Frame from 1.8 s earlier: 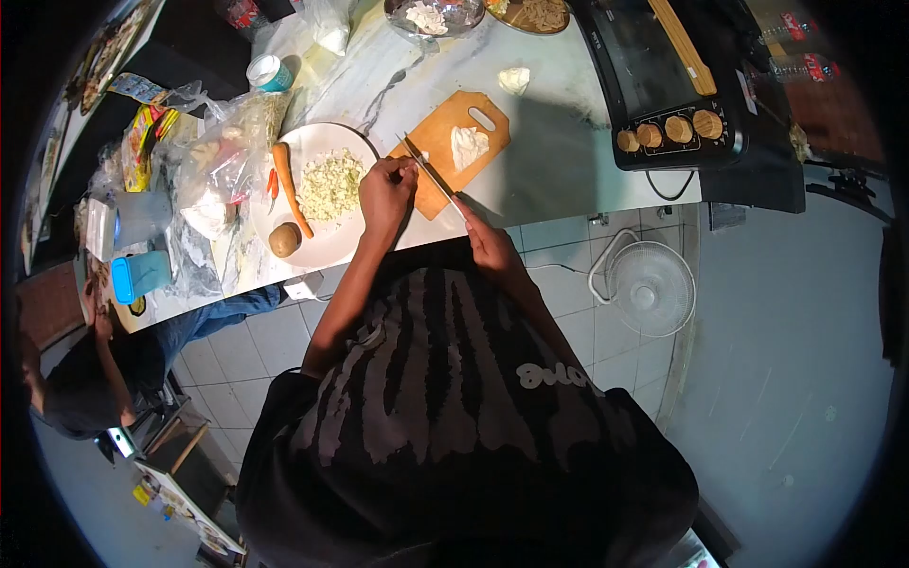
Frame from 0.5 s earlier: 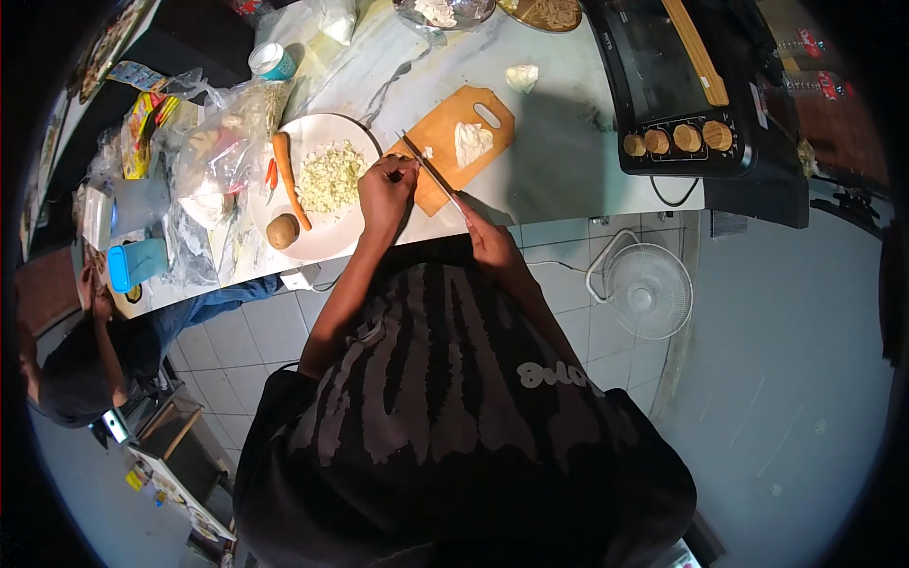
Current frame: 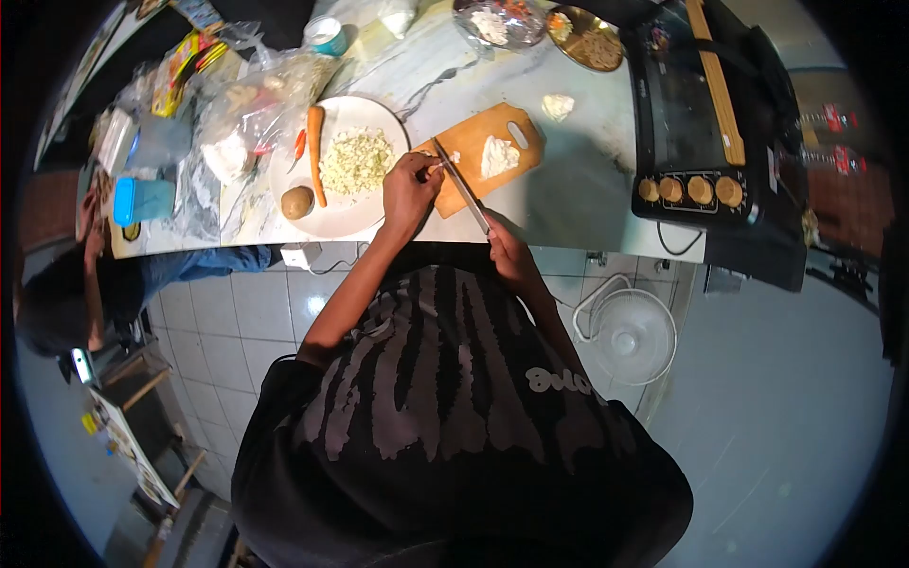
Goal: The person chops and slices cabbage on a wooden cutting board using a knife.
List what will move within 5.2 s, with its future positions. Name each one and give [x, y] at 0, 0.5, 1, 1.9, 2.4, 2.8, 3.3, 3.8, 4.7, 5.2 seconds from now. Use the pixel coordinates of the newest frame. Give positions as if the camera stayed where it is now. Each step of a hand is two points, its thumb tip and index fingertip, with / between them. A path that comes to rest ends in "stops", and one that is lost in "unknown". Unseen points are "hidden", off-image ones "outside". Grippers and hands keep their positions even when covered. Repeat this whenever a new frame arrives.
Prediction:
kitchen knife: [463, 186] [479, 188] [500, 167] [507, 156] [511, 174] [498, 184] [484, 187] [421, 182] [569, 118] [540, 133]
cabbage wedge: [498, 156] [498, 156] [498, 156] [498, 156] [498, 156] [498, 156] [498, 156] [498, 156] [488, 155] [467, 160]
small bunch of chopped cabbage bits: [450, 159] [445, 160] [457, 158] [455, 160] [455, 161] [451, 162] [443, 165] [383, 172] hidden hidden
left hand: [440, 168]/[436, 158] [448, 162]/[451, 150] [453, 157]/[445, 148] [473, 172]/[455, 152] [454, 172]/[433, 147] [448, 172]/[433, 149] [441, 171]/[435, 156] [391, 170]/[358, 152] [488, 168]/[471, 153] [469, 177]/[459, 163]
right hand: [490, 230]/[483, 211] [513, 208]/[496, 224] [538, 190]/[527, 204] [539, 187]/[530, 195] [546, 206]/[527, 177] [534, 210]/[514, 185] [522, 210]/[501, 186] [441, 189]/[417, 168] [568, 152]/[565, 157] [549, 169]/[542, 169]

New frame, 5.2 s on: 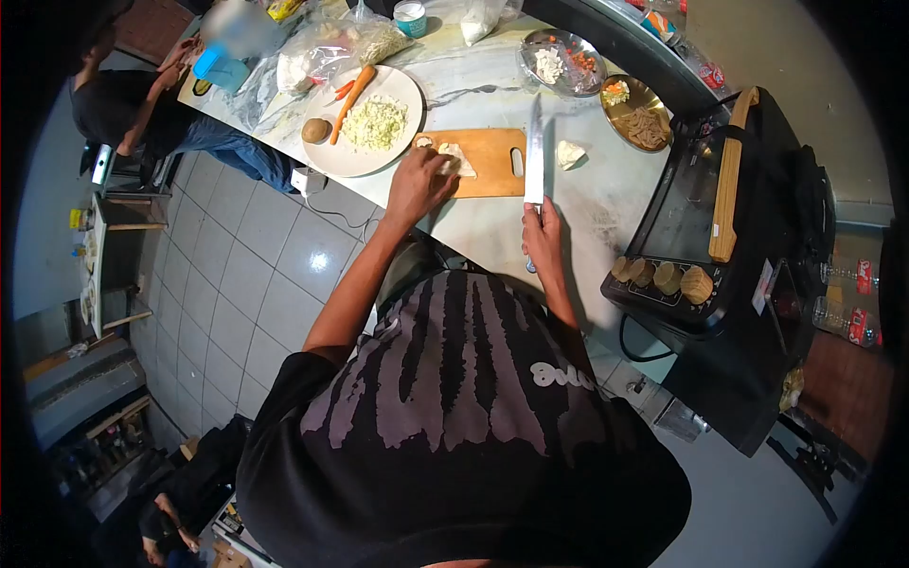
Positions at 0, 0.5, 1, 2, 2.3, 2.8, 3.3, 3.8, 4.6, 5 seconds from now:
kitchen knife: [534, 166] [474, 178] [473, 171] [471, 170] [471, 169] [472, 169] [474, 173] [473, 173] [461, 156] [464, 160]
left hand: [450, 175]/[448, 159] [454, 175]/[458, 157] [456, 173]/[458, 156] [455, 175]/[458, 154] [455, 175]/[458, 154] [455, 174]/[458, 154] [456, 180]/[466, 148] [456, 180]/[465, 148] [453, 172]/[453, 153] [451, 174]/[452, 154]
right hand: [526, 202]/[522, 201] [495, 229]/[490, 196] [496, 231]/[491, 194] [493, 231]/[487, 194] [494, 229]/[486, 195] [494, 232]/[487, 193] [497, 234]/[488, 192] [494, 231]/[488, 189] [487, 202]/[478, 167] [488, 208]/[480, 172]

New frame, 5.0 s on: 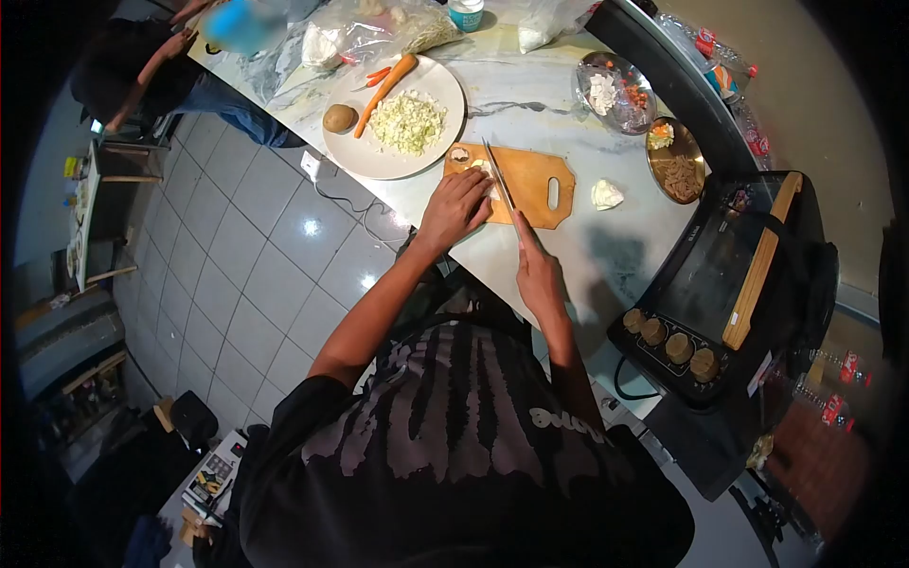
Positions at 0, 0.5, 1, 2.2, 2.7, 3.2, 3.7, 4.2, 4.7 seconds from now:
kitchen knife: [503, 186] [494, 170] [573, 165] [506, 206] [496, 206] [497, 197] stops
cabbage wedge: [484, 175] [482, 178] [520, 182] [535, 193] stops
left hand: [485, 196]/[490, 175] [485, 198]/[490, 174] [521, 167]/[533, 167] [477, 187]/[494, 185] [479, 186]/[494, 184] [480, 185]/[492, 184] [483, 185]/[490, 182] stops
right hand: [518, 241]/[519, 204] [511, 230]/[509, 191] [521, 185]/[538, 180] [492, 259]/[505, 242] [481, 262]/[498, 234] stops

